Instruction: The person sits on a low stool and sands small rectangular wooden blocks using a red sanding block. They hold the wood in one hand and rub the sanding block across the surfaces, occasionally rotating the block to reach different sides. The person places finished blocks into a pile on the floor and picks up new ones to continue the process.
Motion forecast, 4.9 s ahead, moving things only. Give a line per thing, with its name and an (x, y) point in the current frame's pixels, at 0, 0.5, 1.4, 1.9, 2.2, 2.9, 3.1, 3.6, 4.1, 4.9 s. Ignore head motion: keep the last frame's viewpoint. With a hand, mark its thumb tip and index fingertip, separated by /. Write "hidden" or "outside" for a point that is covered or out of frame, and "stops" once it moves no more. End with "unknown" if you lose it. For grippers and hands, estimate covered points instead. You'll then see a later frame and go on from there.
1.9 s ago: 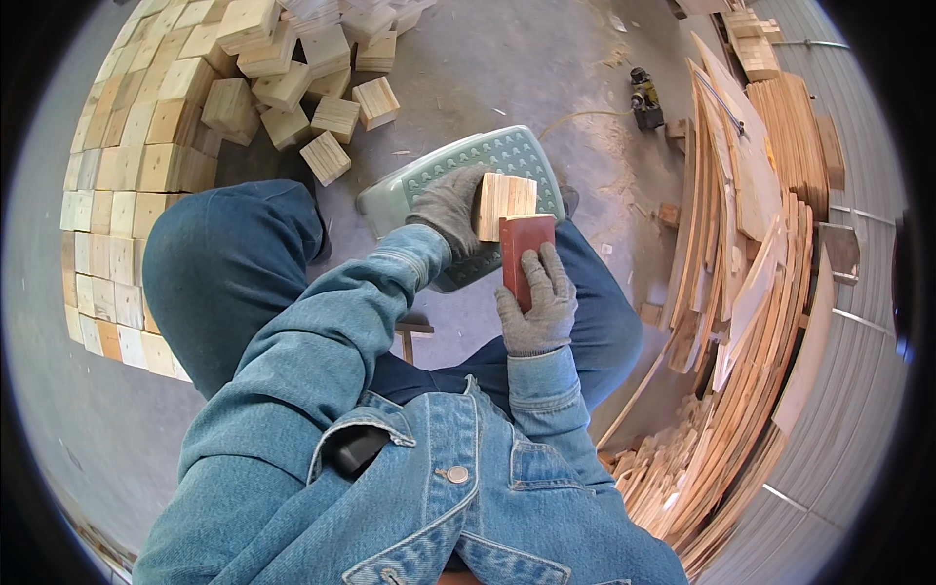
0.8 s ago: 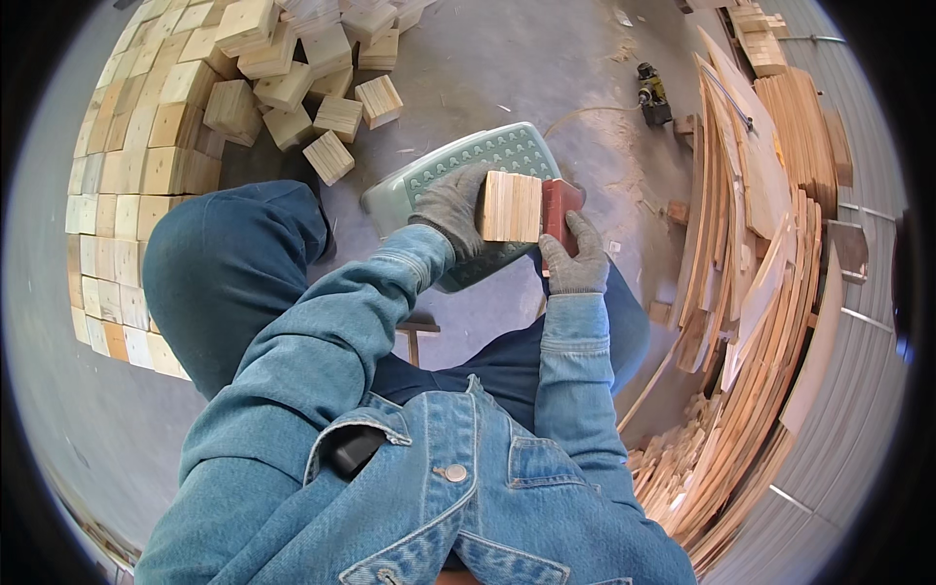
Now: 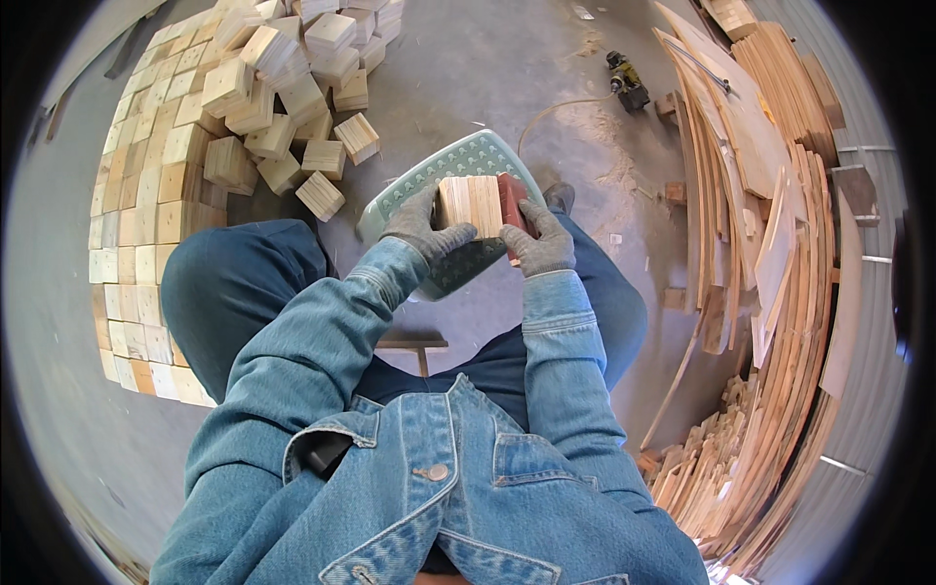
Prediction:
red sanding block: (513, 211) (518, 204) (520, 217) (523, 239) (537, 230) (523, 227) (521, 228) stops
left hand: (469, 232)/(445, 186) (466, 227)/(443, 174) (452, 219)/(438, 203) (432, 248)/(419, 220) (453, 253)/(454, 209) (459, 229)/(456, 217) (452, 217)/(445, 208) (415, 190)/(404, 184) (441, 215)/(429, 172) (460, 227)/(449, 181)
right hand: (503, 231)/(522, 203) (506, 225)/(528, 197) (505, 245)/(526, 213) (509, 265)/(531, 233) (520, 259)/(547, 229) (507, 257)/(532, 224) (506, 257)/(531, 224) (502, 255)/(523, 223) stops

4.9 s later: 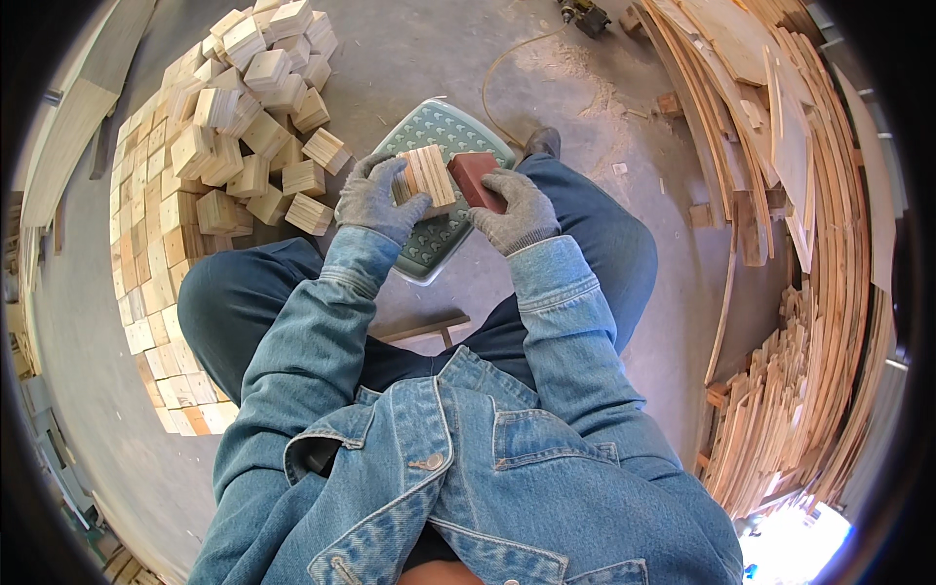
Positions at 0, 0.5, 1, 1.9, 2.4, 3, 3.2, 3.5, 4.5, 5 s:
red sanding block: (478, 184) (477, 185) (477, 184) (465, 180) (464, 180) (464, 181) (466, 181) (496, 164) (436, 131) (442, 203)
left hand: (422, 201)/(398, 162) (418, 199)/(398, 168) (412, 196)/(401, 172) (397, 186)/(390, 167) (330, 148)/(313, 136) (340, 163)/(311, 136) (378, 192)/(336, 137) (422, 225)/(377, 153) (443, 205)/(417, 161) (440, 201)/(419, 164)
right hand: (472, 215)/(487, 178) (470, 217)/(488, 177) (472, 216)/(488, 177) (464, 228)/(468, 185) (461, 226)/(468, 184) (464, 225)/(472, 185) (464, 225)/(473, 183) (482, 201)/(503, 164) (433, 169)/(435, 129) (439, 243)/(431, 203)

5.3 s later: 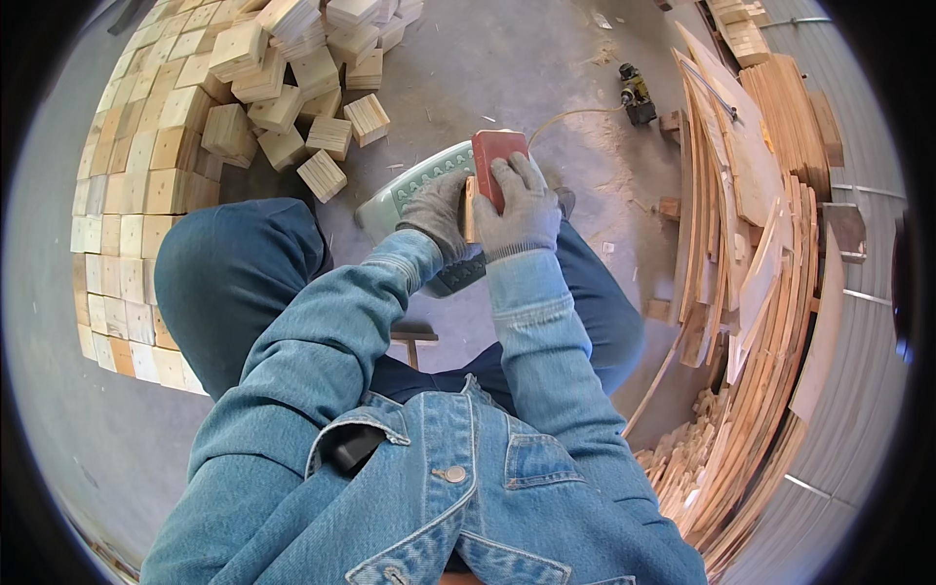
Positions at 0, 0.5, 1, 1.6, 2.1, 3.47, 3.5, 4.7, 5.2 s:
striped wooden block: (474, 209) (480, 203) (494, 202) (470, 208) (476, 210) (491, 204) (489, 203) (483, 212) (490, 211)
red sanding block: (503, 170) (499, 223) (502, 255) (499, 180) (508, 203) (510, 250) (511, 244) (526, 208) (535, 208)
right hand: (479, 204)/(497, 166) (480, 258)/(494, 219) (481, 291)/(497, 251) (481, 216)/(497, 176) (488, 237)/(503, 198) (488, 289)/(507, 251) (488, 278)/(507, 239) (501, 240)/(524, 203) (512, 236)/(532, 201)

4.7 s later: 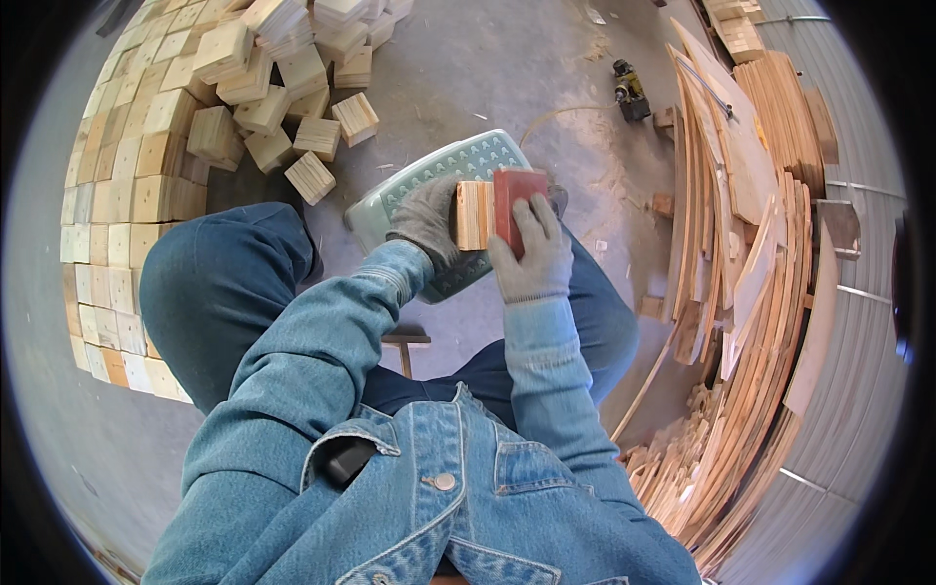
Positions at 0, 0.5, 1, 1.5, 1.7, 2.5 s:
red sanding block: (522, 211) (532, 211) (531, 274) (527, 167) (530, 228) (526, 201)
right hand: (497, 244)/(520, 206) (507, 239)/(528, 204) (509, 306)/(532, 270) (508, 199)/(529, 164) (506, 260)/(530, 223) (502, 234)/(523, 196)

